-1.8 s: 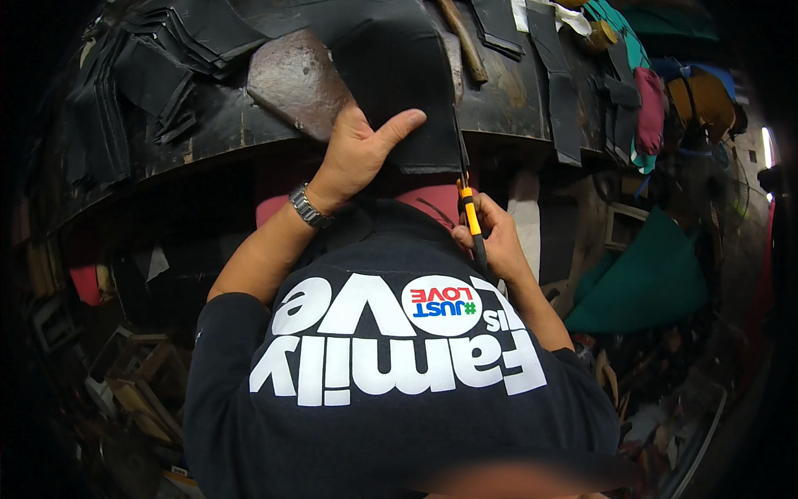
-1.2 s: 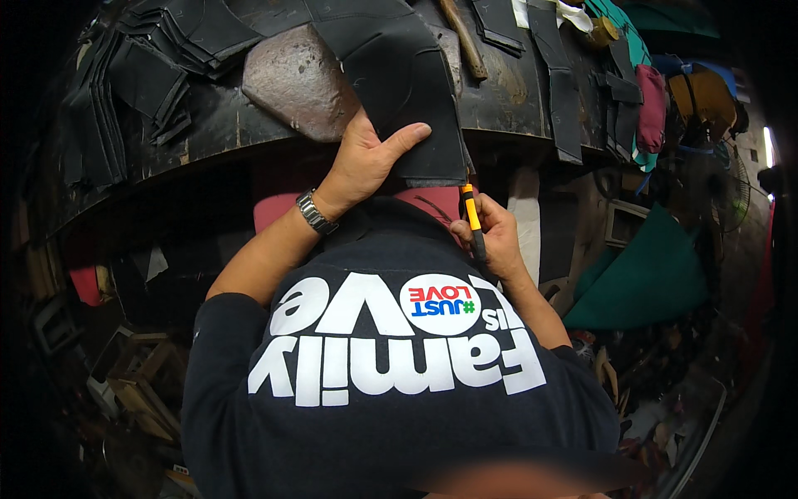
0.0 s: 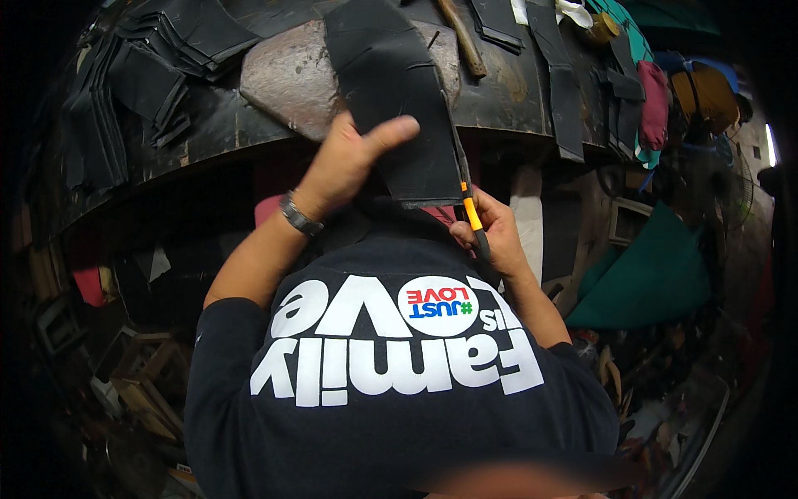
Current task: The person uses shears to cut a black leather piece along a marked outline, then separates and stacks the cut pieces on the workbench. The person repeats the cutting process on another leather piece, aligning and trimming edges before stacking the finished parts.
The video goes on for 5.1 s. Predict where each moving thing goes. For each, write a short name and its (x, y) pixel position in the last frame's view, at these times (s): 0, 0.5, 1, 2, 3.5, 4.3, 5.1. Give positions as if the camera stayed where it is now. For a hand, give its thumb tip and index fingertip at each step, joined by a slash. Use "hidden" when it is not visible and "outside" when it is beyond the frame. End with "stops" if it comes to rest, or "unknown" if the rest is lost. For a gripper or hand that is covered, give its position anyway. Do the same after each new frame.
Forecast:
yellow and black shears: (465, 186) (468, 187) (466, 187) (454, 186) (457, 160) (455, 156) (456, 142)
black leather piece: (399, 94) (395, 103) (395, 106) (384, 114) (389, 104) stops
left hand: (410, 129)/(414, 110) (420, 141)/(414, 108) (421, 145)/(416, 116) (390, 110)/(393, 90) (406, 115)/(407, 86) (402, 116)/(402, 89) (406, 117)/(413, 98)
right hand: (445, 227)/(462, 222) (442, 236)/(445, 205) (446, 231)/(458, 222) (441, 233)/(462, 229) (439, 207)/(460, 205) (434, 200)/(442, 185) (437, 175)/(447, 170)

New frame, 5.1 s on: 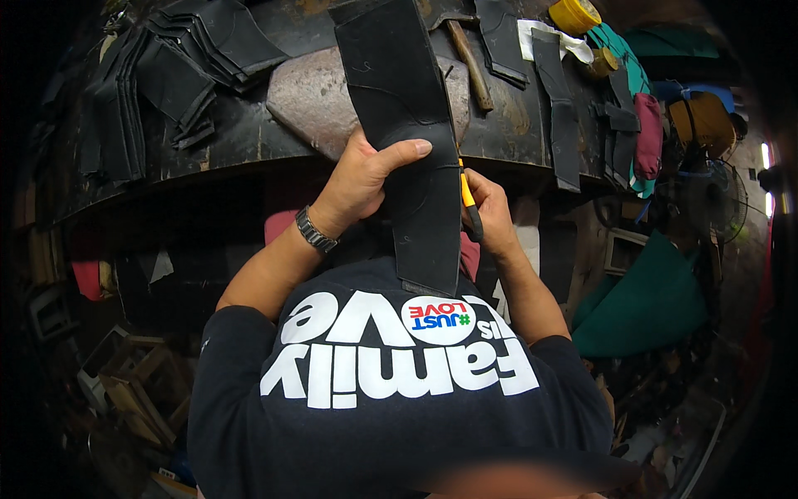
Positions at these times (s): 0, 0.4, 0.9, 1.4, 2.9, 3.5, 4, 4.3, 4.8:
yellow and black shears: (463, 171) (458, 172) (472, 176) (471, 171) (475, 149) (494, 176) (605, 135) (605, 121) (551, 70)
black leather piece: (409, 135) (404, 136) (421, 136) (425, 142) (439, 168) (392, 159) (534, 80) (572, 111) (572, 111)
left hand: (421, 145)/(428, 128) (401, 94)/(351, 27) (420, 103)/(393, 24) (427, 115)/(405, 38) (440, 149)/(430, 75) (369, 74)/(364, 41) (465, 43)/outside (459, 51)/(463, 29) (506, 232)/(530, 215)
right hand: (443, 201)/(453, 196) (438, 200)/(453, 201) (437, 180)/(444, 172) (441, 180)/(444, 170) (449, 175)/(457, 173) (455, 245)/(453, 192) (560, 154)/(574, 138) (583, 137)/(595, 142) (532, 90)/(551, 91)

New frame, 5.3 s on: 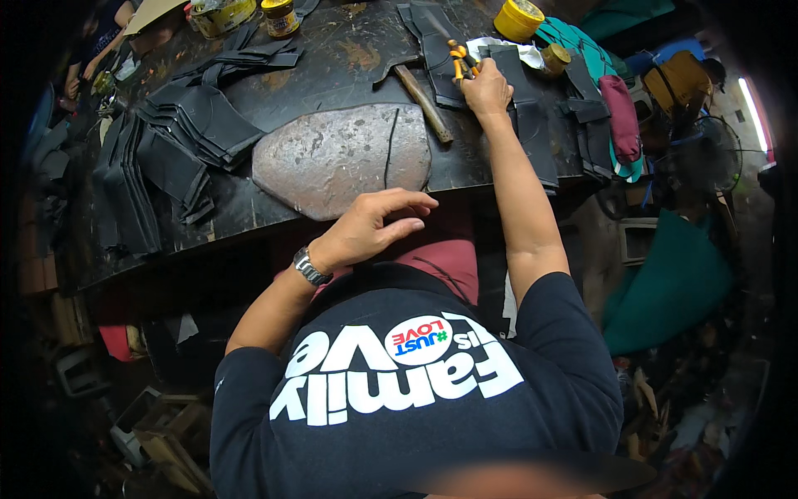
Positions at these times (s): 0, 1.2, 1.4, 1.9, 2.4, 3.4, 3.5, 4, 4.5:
yellow and black shears: (456, 51) (461, 8) (501, 14) (437, 161) (431, 180) (445, 227) (450, 239) stops
black leather piece: (439, 50) (442, 54) (424, 65) (352, 161) (360, 163) (351, 160) (352, 155) (349, 151) (350, 147)
left hand: (420, 226)/(433, 204) (404, 193)/(408, 164) (396, 171)/(372, 120) (374, 203)/(373, 178) (382, 215)/(380, 188) (379, 189)/(381, 168) stops
right hand: (459, 77)/(475, 71) (448, 32)/(467, 24) (445, 53)/(467, 42) (471, 176)/(469, 153) (457, 193)/(462, 181) (441, 265)/(446, 257) (444, 280)/(446, 263) (433, 280)/(455, 267) (430, 277)/(454, 270)

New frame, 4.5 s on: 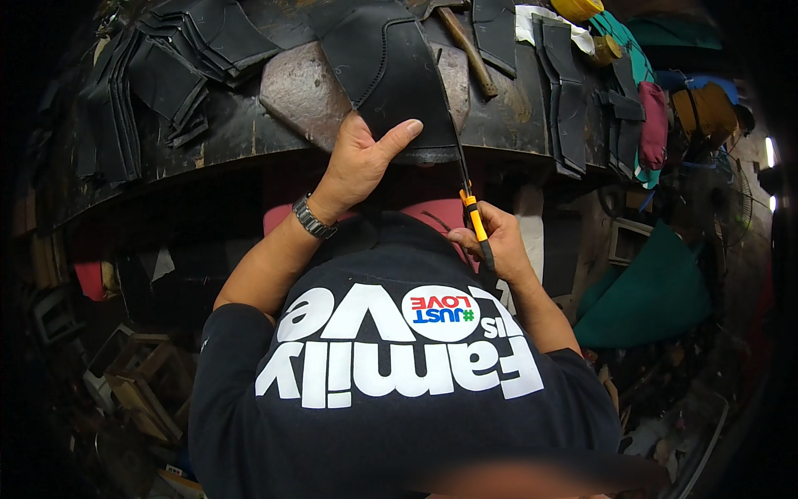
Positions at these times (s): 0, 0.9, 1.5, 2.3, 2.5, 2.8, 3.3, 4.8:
yellow and black shears: (469, 196) (465, 198) (468, 195) (480, 227) (478, 233) (484, 241) (471, 195) (459, 202)
black leather piece: (394, 75) (400, 88) (408, 102) (403, 108) (403, 110) (404, 111) (407, 122) (402, 145)
left hand: (413, 126)/(423, 110) (421, 142)/(424, 120) (429, 160)/(433, 137) (412, 152)/(409, 102) (413, 151)/(410, 106) (412, 156)/(410, 108) (417, 169)/(417, 124) (407, 155)/(415, 140)
right hand: (444, 237)/(468, 234) (441, 233)/(459, 230) (441, 225)/(444, 208) (440, 232)/(449, 216) (441, 235)/(451, 222) (442, 231)/(447, 216) (445, 220)/(444, 204) (438, 237)/(446, 230)

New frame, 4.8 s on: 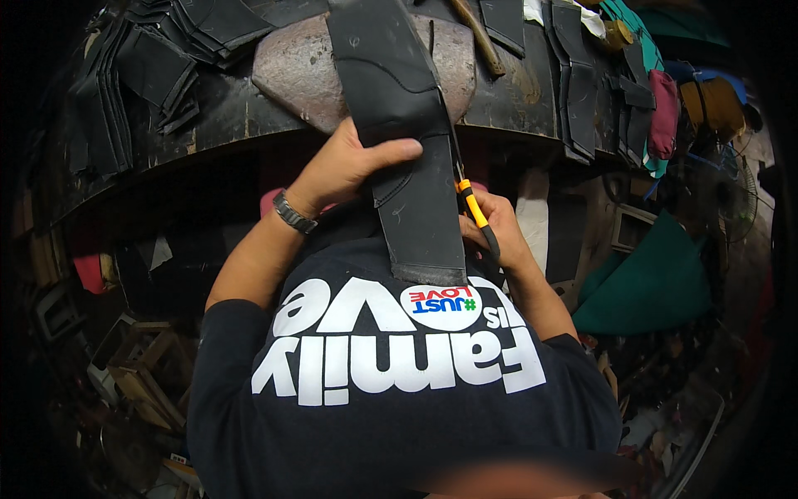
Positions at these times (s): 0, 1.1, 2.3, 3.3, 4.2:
yellow and black shears: (464, 185) (460, 177) (461, 150) (462, 155) (477, 144)
black leather piece: (404, 125) (400, 122) (398, 103) (403, 112) (425, 117)
left hand: (409, 135)/(418, 119) (418, 125)/(420, 113) (417, 119)/(422, 101) (422, 118)/(426, 101) (425, 102)/(428, 79)
right hand: (442, 221)/(450, 214) (436, 208)/(453, 207) (438, 184)/(442, 177) (436, 185)/(448, 182) (444, 157)/(441, 140)

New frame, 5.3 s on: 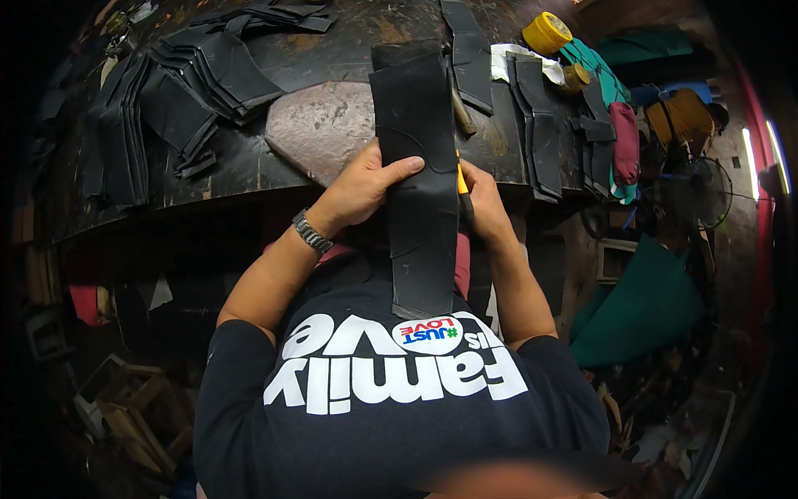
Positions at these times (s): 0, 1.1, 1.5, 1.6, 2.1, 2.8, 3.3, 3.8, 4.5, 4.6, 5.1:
yellow and black shears: (461, 175) (466, 142) (456, 162) (458, 165) (644, 239) (520, 191) (456, 206) (467, 237) stops
black leather piece: (419, 175) (426, 176) (368, 164) (369, 162) (535, 131) stops
black leather piece: (470, 52) (470, 52) (470, 52) (470, 52) (470, 52) (468, 56) (418, 118) (395, 119) (403, 132) stops
left hand: (419, 161)/(427, 147) (419, 148)/(432, 149) (377, 127)/(399, 119) (380, 124)/(402, 119) (525, 83)/(522, 90) (479, 47)/(473, 3) (427, 119)/(426, 99) (419, 165)/(424, 152) (420, 185)/(427, 170) stops
right hand: (432, 187)/(437, 179) (437, 165)/(445, 164) (428, 189)/(439, 190) (433, 189)/(441, 192) (620, 227)/(603, 222) (491, 206)/(502, 207) (432, 228)/(435, 229) (452, 266)/(455, 257) (448, 273)/(464, 259) stops

